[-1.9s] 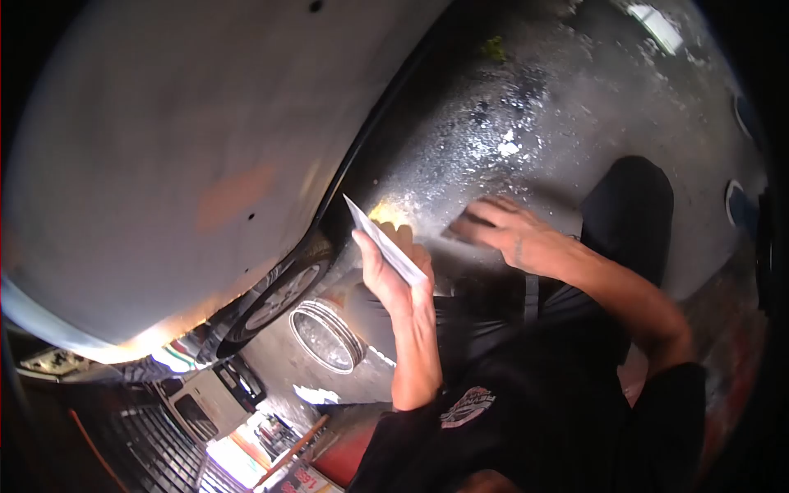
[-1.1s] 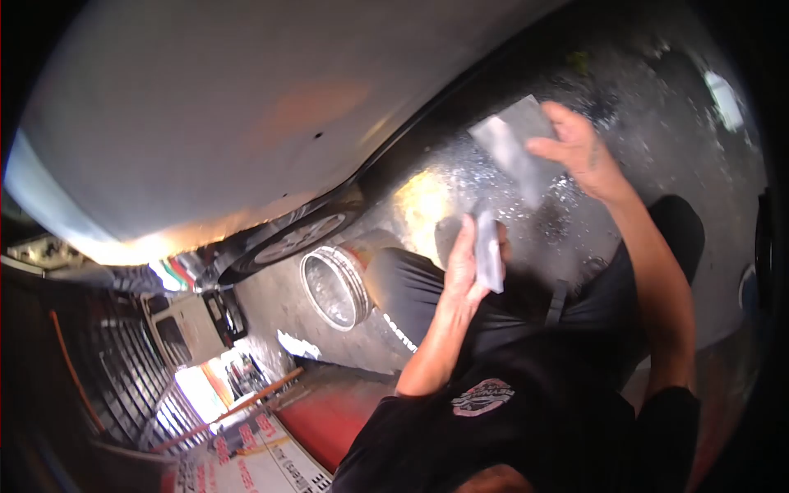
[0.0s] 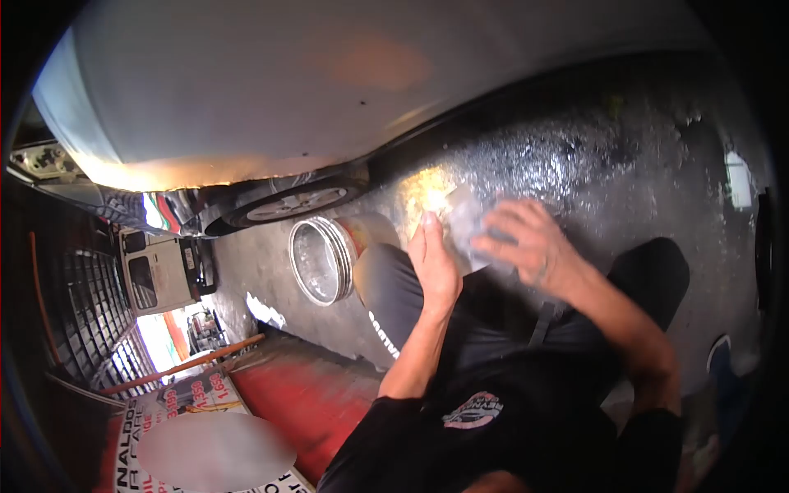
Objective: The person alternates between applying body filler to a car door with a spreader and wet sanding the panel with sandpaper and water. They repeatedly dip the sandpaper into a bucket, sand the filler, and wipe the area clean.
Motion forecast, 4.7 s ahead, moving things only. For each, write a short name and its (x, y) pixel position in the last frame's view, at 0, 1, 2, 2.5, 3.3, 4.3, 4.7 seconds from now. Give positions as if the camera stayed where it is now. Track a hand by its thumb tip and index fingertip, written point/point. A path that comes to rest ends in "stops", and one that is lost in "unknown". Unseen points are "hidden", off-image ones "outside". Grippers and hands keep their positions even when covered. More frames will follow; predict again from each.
light metal filler spreader: (454, 222) (500, 207) (519, 203) (512, 196) (493, 261) (466, 266) (463, 263)
dark metal filler spreader: (478, 234) (542, 220) (558, 230) (653, 185) hidden hidden hidden
left hand: (425, 215)/(449, 223) (476, 198)/(498, 216) (490, 181)/(506, 199) (486, 163)/(491, 160) (513, 241)/(498, 236) (468, 247)/(474, 248) (464, 243)/(470, 244)
right hand: (513, 247)/(477, 242) (553, 248)/(531, 225) (562, 261)/(548, 232) (653, 215)/(662, 171) unknown

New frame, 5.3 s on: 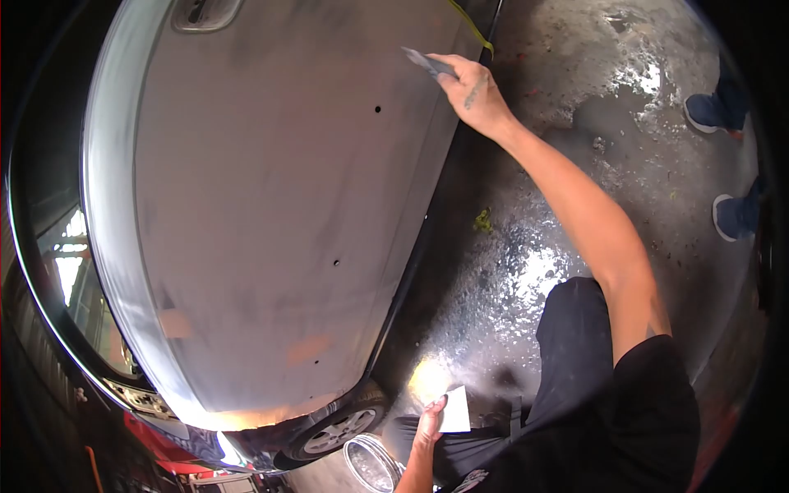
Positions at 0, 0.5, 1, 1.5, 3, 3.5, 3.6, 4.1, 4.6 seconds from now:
light metal filler spreader: (452, 410) (452, 411) (452, 408) (450, 409) (459, 397) (454, 399) (454, 399) (453, 398) (447, 386)
dark metal filler spreader: (428, 63) (377, 82) (386, 83) (334, 12) (366, 271) (363, 288) (362, 282) (365, 268) (427, 232)
left hand: (445, 398)/(456, 395) (444, 397)/(455, 394) (443, 394)/(452, 391) (442, 395)/(455, 392) (452, 380)/(461, 381) (446, 384)/(457, 383) (447, 383)/(458, 382) (446, 384)/(457, 382) (436, 375)/(446, 369)
right hand: (442, 74)/(430, 55) (402, 95)/(384, 76) (411, 92)/(390, 73) (361, 24)/(341, 8) (378, 280)/(366, 265) (374, 296)/(359, 280) (377, 294)/(363, 277) (378, 285)/(366, 264) (430, 245)/(426, 225)

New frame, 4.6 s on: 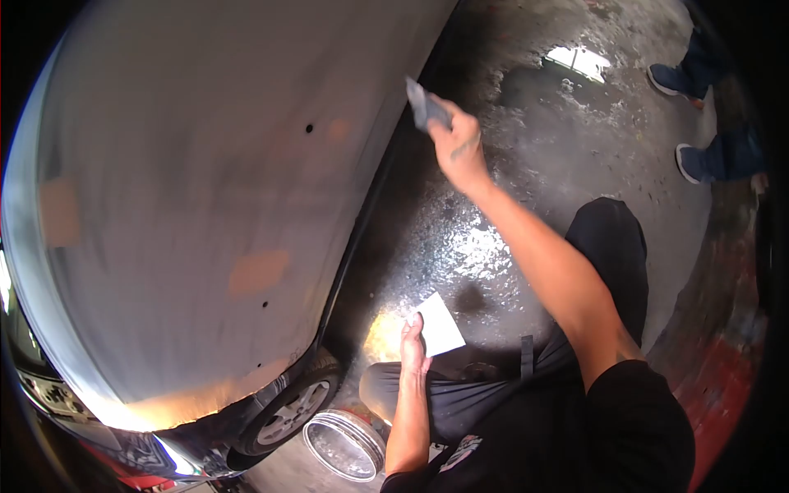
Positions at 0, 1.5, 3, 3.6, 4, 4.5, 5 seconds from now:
light metal filler spreader: (435, 327) (424, 285) (384, 294) (345, 298) (441, 316) (445, 314) (450, 310)
dark metal filler spreader: (427, 106) (396, 216) (438, 272) (413, 250) outside (131, 29) (133, 22)
left hand: (419, 314)/(429, 306) (403, 278)/(412, 269) (362, 296)/(359, 282) (307, 313)/(336, 317) (421, 305)/(431, 306) (426, 301)/(436, 300) (430, 298)/(439, 298)
right hand: (432, 119)/(424, 100) (436, 213)/(393, 204) (471, 274)/(427, 277) (435, 265)/(401, 252) outside (170, 18)/(140, 14) (164, 10)/(124, 17)

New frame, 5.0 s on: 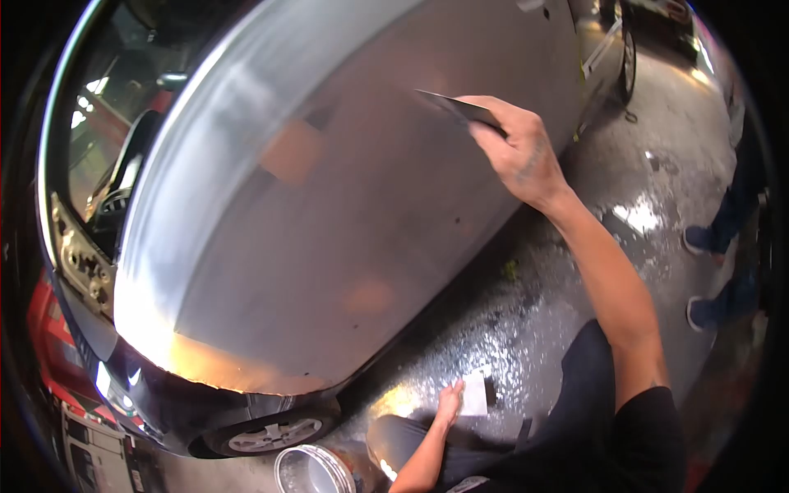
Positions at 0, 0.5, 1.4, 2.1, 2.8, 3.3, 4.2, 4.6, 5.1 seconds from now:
light metal filler spreader: (471, 396) (474, 393) (472, 394) (473, 395) (473, 392) (466, 388) (70, 438) hidden hidden
dark metal filler spreader: (461, 110) (397, 12) (416, 20) (437, 21) (372, 93) (338, 218) outside hidden hidden
left hand: (460, 380)/(465, 384) (462, 378)/(469, 381) (461, 378)/(467, 382) (461, 378)/(467, 382) (467, 378)/(473, 380) (457, 376)/(466, 376) (70, 422)/(80, 407) unknown
right hand: (482, 124)/(458, 100) (450, 11)/outside (454, 17)/(415, 8) (479, 33)/(436, 10) (441, 96)/(369, 75) (388, 221)/(329, 210) outside unknown

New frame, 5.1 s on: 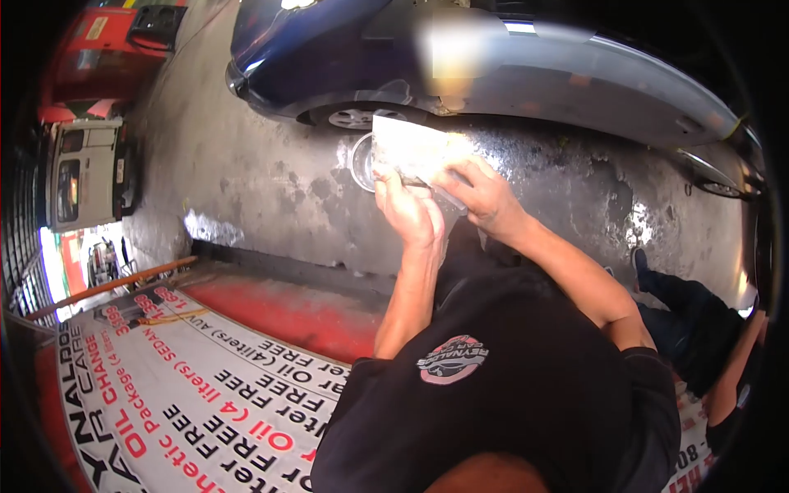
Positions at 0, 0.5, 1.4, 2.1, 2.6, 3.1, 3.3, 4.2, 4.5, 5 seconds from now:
light metal filler spreader: (406, 150) (371, 216) (266, 245) (252, 228) (242, 228) (236, 214) (274, 214) (273, 211) (274, 207) (254, 213)
dark metal filler spreader: (444, 182) (397, 188) (273, 203) (238, 213) (261, 204) (277, 183) (277, 170) (297, 135) (267, 188) (255, 185)
left hand: (374, 165)/(391, 146) (338, 223)/(354, 202) (243, 236)/(257, 227) (244, 223)/(246, 217) (240, 223)/(235, 218) (227, 213)/(229, 207) (259, 206)/(259, 201) (259, 211)/(266, 206) (262, 205)/(262, 202) (246, 208)/(240, 202)
right hand: (464, 197)/(439, 178) (435, 195)/(393, 191) (288, 204)/(265, 199) (243, 222)/(240, 201) (262, 218)/(262, 206) (275, 185)/(280, 187) (280, 176)/(281, 157) (312, 158)/(312, 144) (276, 202)/(272, 182) (260, 192)/(256, 167)

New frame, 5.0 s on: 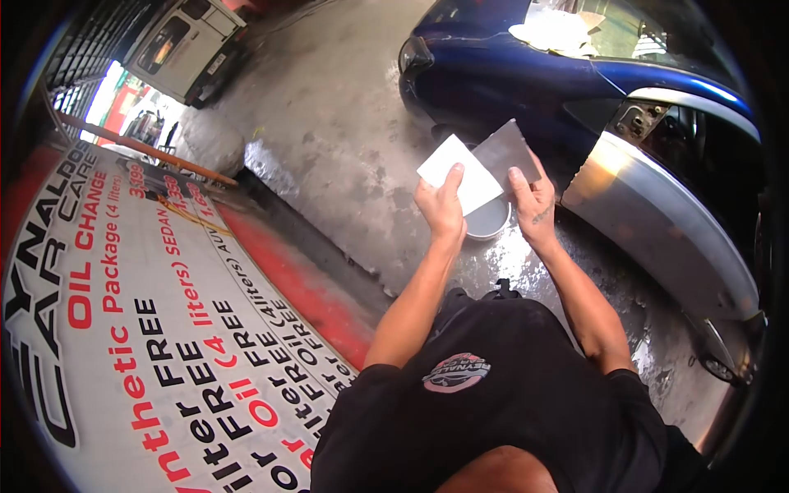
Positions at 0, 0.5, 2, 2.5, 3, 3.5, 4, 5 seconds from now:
light metal filler spreader: (460, 176) (459, 169) (436, 199) (387, 177) (392, 142) (385, 127) (403, 127) (425, 129)
dark metal filler spreader: (507, 157) (495, 213) (452, 146) (421, 143) (431, 134) (410, 135) (411, 194) (438, 151)
left hand: (459, 166)/(450, 157) (465, 162)/(455, 155) (439, 190)/(437, 172) (391, 173)/(401, 160) (389, 132)/(396, 128) (386, 120)/(388, 115) (404, 125)/(410, 119) (406, 116)/(427, 121)
right hand: (517, 166)/(513, 144) (500, 200)/(487, 185) (503, 183)/(501, 187) (421, 152)/(415, 149) (425, 138)/(431, 136) (404, 139)/(410, 130) (408, 192)/(417, 187) (446, 169)/(435, 144)

